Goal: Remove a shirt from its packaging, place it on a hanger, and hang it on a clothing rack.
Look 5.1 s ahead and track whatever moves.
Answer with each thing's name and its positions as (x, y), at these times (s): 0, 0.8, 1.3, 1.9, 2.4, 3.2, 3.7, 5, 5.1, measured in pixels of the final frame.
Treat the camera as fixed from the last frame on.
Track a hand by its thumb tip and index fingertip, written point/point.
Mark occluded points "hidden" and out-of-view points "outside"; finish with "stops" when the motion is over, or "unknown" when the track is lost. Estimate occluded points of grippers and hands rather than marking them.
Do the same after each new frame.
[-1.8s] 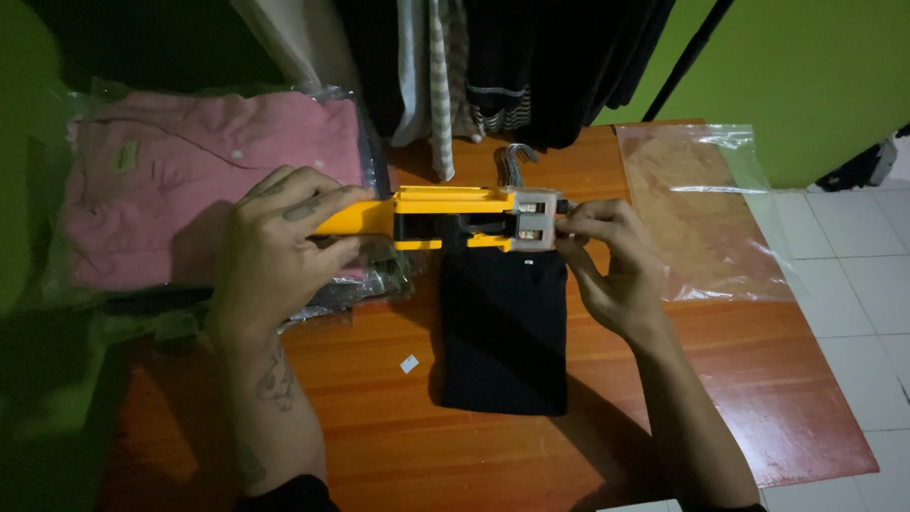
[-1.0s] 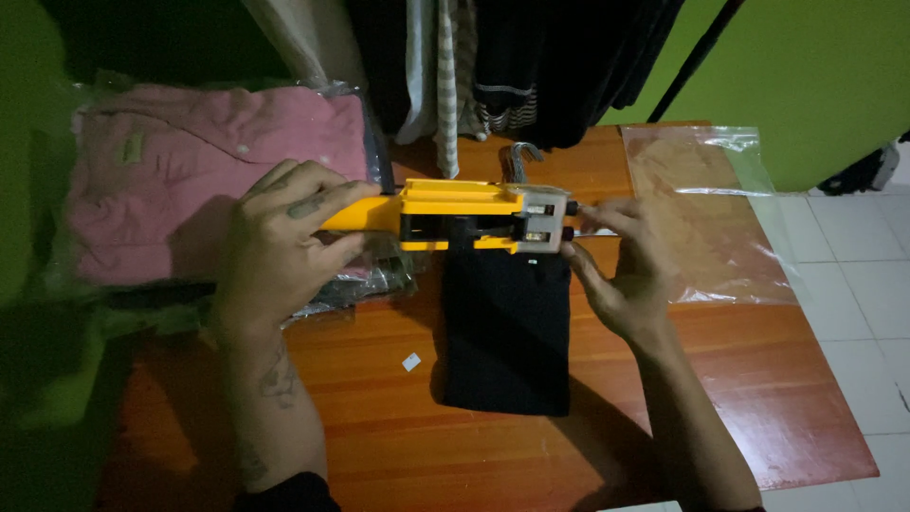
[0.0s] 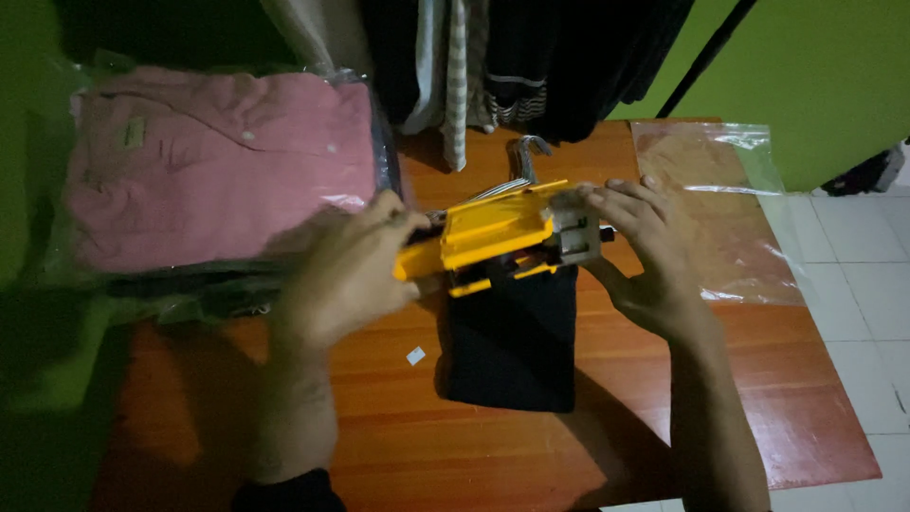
yellow price label gun: (495, 238) (488, 262) (485, 267) (495, 276) (494, 285) (486, 288) (487, 288) (484, 269) (483, 269)
left hand: (398, 285)/(421, 225) (474, 312)/(473, 301) (467, 322)/(465, 324) (457, 336)/(443, 302) (444, 349)/(432, 331) (435, 355)/(425, 338) (433, 356)/(427, 340) (462, 319)/(459, 311) (461, 321)/(459, 309)
right hand: (575, 262)/(593, 194) (576, 243)/(567, 213) (541, 254)/(536, 235) (555, 225)/(554, 208) (580, 251)/(571, 235) (572, 254)/(560, 239) (575, 258)/(568, 245) (535, 239)/(526, 229) (536, 233)/(527, 224)

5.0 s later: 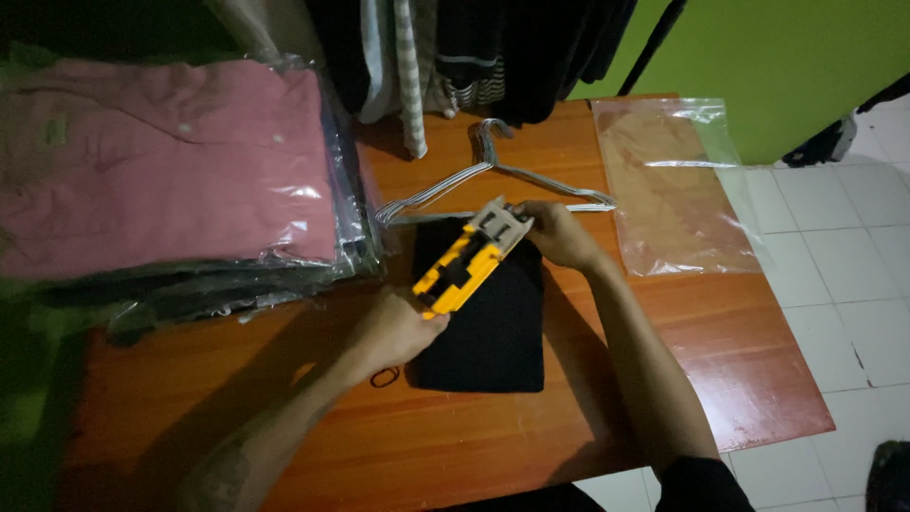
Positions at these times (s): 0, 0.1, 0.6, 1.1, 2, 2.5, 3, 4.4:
yellow price label gun: (464, 265) (463, 264) (491, 276) (591, 293) (702, 344) (687, 348) (718, 366) (718, 366)
black t-shirt: (486, 320) (486, 320) (486, 320) (486, 320) (486, 320) (486, 320) (486, 320) (468, 336)
left hand: (444, 316)/(441, 308) (443, 318)/(441, 306) (473, 315)/(480, 325) (529, 311)/(534, 302) (671, 335)/(643, 325) (666, 358)/(636, 333) (454, 246)/(459, 214) (432, 315)/(433, 284)
right hand: (515, 232)/(505, 222) (516, 226)/(507, 217) (567, 206)/(553, 173) (612, 222)/(605, 184) (678, 285)/(672, 245) (608, 224)/(605, 189) (546, 242)/(540, 216) (558, 245)/(547, 225)

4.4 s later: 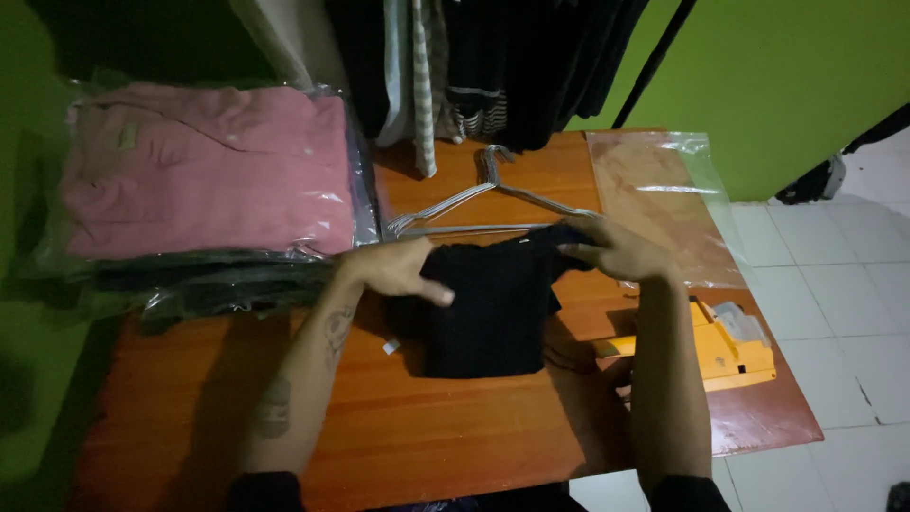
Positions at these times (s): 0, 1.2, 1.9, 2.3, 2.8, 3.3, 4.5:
black t-shirt: (486, 306) (498, 306) (511, 295) (509, 312) (493, 326) (488, 345) (501, 349)
left hand: (443, 313)/(443, 287) (460, 244)/(457, 231) (492, 352)/(480, 332) (447, 381)/(474, 366) (415, 429)/(436, 386) (449, 394)/(457, 349) (481, 177)/(484, 181)
right hand: (560, 250)/(550, 234) (575, 239)/(577, 243) (516, 398)/(503, 354) (534, 419)/(509, 392) (548, 448)/(537, 435) (508, 390)/(490, 336) (584, 215)/(586, 206)

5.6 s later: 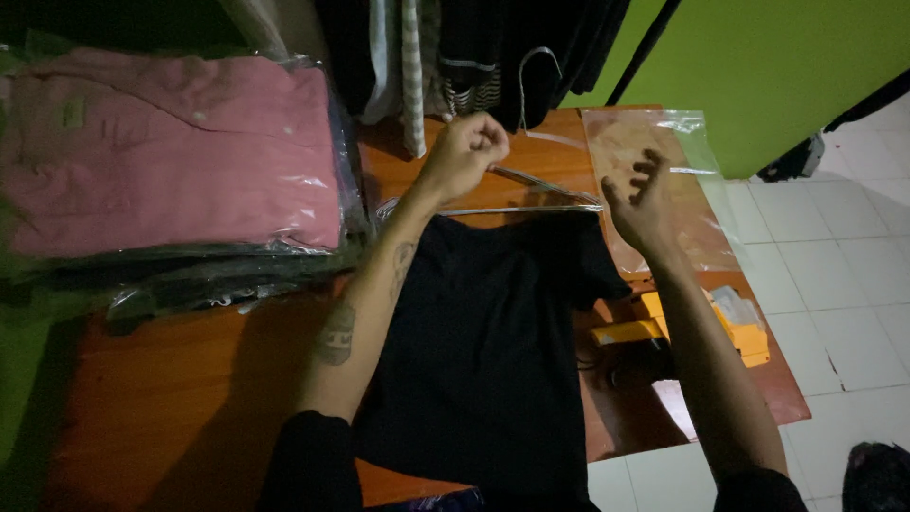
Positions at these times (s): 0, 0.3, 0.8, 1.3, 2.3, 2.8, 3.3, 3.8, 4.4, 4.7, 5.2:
black t-shirt: (483, 346) (483, 334) (484, 335) (482, 333) (483, 337) (493, 338) (490, 307) (479, 326) (486, 329) (487, 345) (490, 338)
wire hanger: (522, 129) (511, 102) (502, 134) (489, 146) (517, 140) (528, 149) (567, 147) (550, 186) (586, 190) (548, 217) (530, 177)
left hand: (506, 148)/(503, 149) (504, 123)/(512, 117) (487, 151)/(495, 145) (477, 155)/(489, 144) (501, 164)/(506, 138) (468, 266)/(457, 258) (440, 188)/(441, 181) (433, 162)/(441, 173) (416, 192)/(422, 167) (479, 216)/(478, 191) (463, 199)/(463, 183)
right hand: (606, 183)/(637, 156) (575, 214)/(583, 200) (553, 204)/(567, 195) (576, 216)/(568, 194) (521, 175)/(511, 166) (530, 173)/(526, 173) (576, 153)/(568, 158) (553, 172)/(540, 183) (592, 184)/(581, 190) (555, 214)/(541, 213) (546, 167)/(537, 153)

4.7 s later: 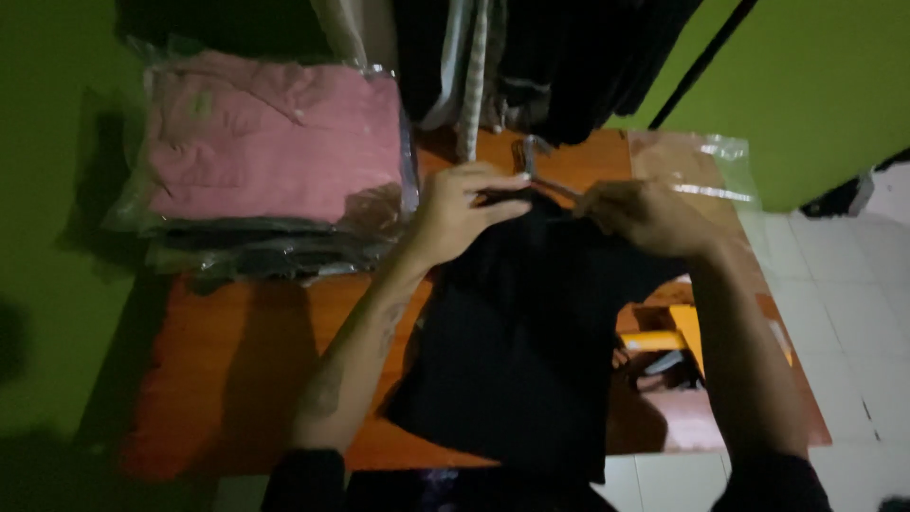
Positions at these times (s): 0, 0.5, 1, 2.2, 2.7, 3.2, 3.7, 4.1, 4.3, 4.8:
black t-shirt: (519, 330) (523, 322) (524, 305) (518, 298) (521, 297) (519, 306) (521, 303) (545, 303) (537, 290) (531, 250)
wire hanger: (590, 210) (574, 170) (550, 119) (573, 132) (573, 135) (570, 145) (562, 123) (595, 124) (599, 113) (594, 97)
left hand: (520, 206)/(522, 183) (507, 190)/(507, 175) (461, 160)/(461, 144) (492, 171)/(485, 168) (486, 161)/(485, 149) (524, 191)/(509, 151) (512, 142)/(517, 141) (534, 163)/(546, 165) (538, 144)/(547, 143) (545, 105)/(550, 105)
right hand: (594, 211)/(580, 210) (590, 163)/(581, 151) (646, 189)/(633, 166) (652, 172)/(642, 179) (655, 173)/(649, 167) (634, 194)/(626, 182) (642, 195)/(640, 167) (676, 168)/(673, 142) (677, 177)/(667, 150) (665, 162)/(651, 143)

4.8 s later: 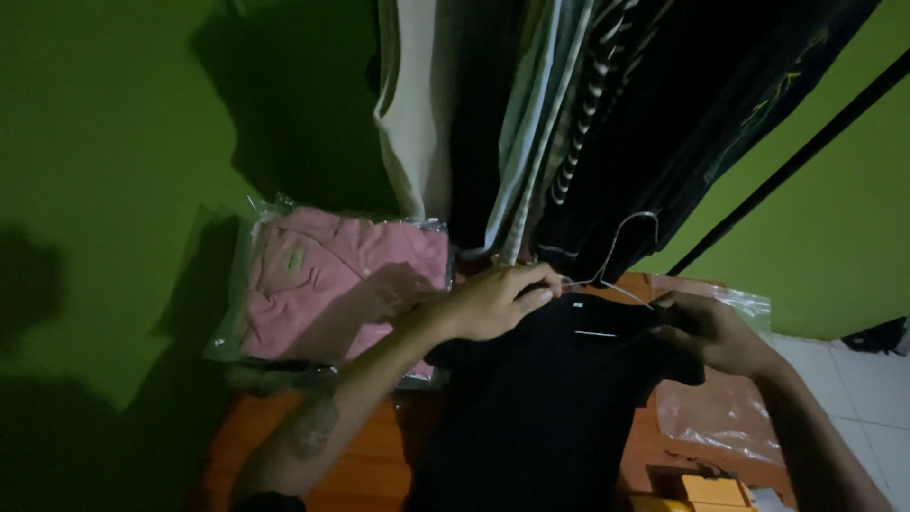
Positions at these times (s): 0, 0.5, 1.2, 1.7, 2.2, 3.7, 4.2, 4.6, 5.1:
black t-shirt: (537, 410) (560, 342) (519, 208) outside (356, 16) (429, 238) (504, 186) (529, 132) (474, 67)
wire hanger: (597, 282) (609, 261) outside outside hidden outside outside outside outside
beige sleeveless top: (417, 107) (417, 107) (417, 107) (496, 52) (531, 66) outside stops
bunch of dark and striped clothes on hangers: (626, 128) (626, 128) (626, 128) (626, 128) (628, 104) (643, 105) (657, 100) (669, 100) (671, 108)
left hand: (553, 298)/(559, 294) (572, 266)/(574, 270) outside outside outside outside/(480, 4) outside outside outside
right hand: (663, 337)/(650, 316) (684, 323)/(667, 311) (619, 143)/(633, 97) (503, 49)/outside (583, 66)/(555, 8) (586, 39)/outside (631, 45)/(627, 11) (631, 70)/(655, 6) (624, 85)/(639, 38)

